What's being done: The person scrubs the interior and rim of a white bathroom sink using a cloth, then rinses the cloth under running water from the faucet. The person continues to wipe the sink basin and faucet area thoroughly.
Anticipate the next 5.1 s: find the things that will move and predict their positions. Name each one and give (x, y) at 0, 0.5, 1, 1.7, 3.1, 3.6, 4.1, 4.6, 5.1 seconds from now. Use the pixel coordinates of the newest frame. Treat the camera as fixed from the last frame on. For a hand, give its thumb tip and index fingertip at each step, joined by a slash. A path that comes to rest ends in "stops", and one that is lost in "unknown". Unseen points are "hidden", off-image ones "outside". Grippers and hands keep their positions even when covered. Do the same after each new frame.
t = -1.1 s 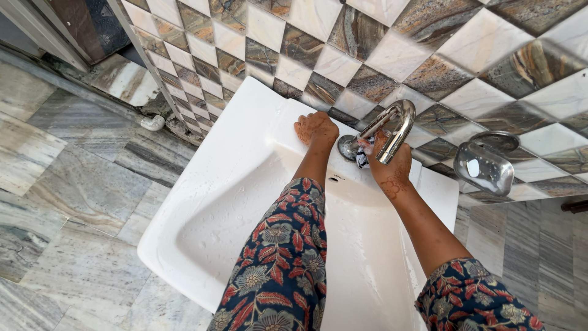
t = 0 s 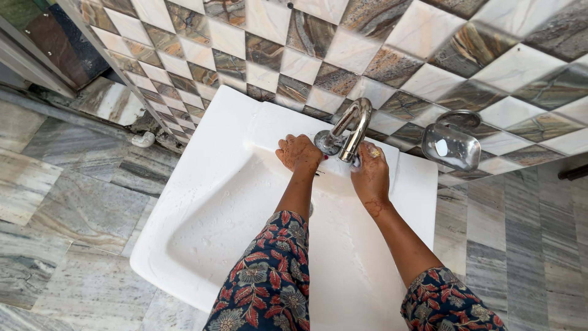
black and white patterned cloth: (356, 162) (375, 166) stops
curved chrome faucet spout: (356, 127) (345, 125) (343, 116) (345, 116) (344, 117) (345, 115) (346, 113) stops
left hand: (318, 153)/(308, 147) (321, 160)/(314, 159) (339, 156)/(325, 174) (334, 155)/(328, 174) (339, 155)/(318, 172) (331, 153)/(309, 176) (322, 154)/(303, 166) (295, 134)/(253, 136) (313, 144)/(295, 129)
right hand: (354, 162)/(357, 145) (349, 108)/(351, 91) (351, 106)/(351, 84) (350, 108)/(353, 84) (347, 108)/(351, 88) (350, 103)/(353, 84) stops

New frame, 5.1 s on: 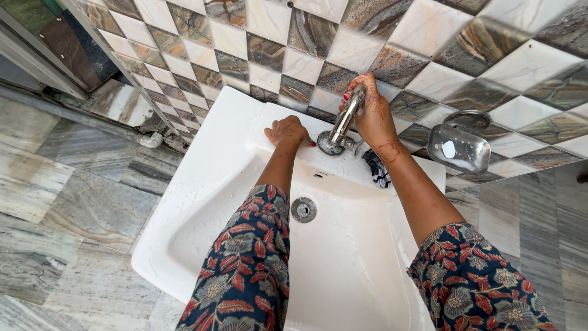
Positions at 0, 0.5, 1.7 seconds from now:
left hand: (314, 145)/(297, 130) (315, 149)/(299, 134) (327, 160)/(324, 156)

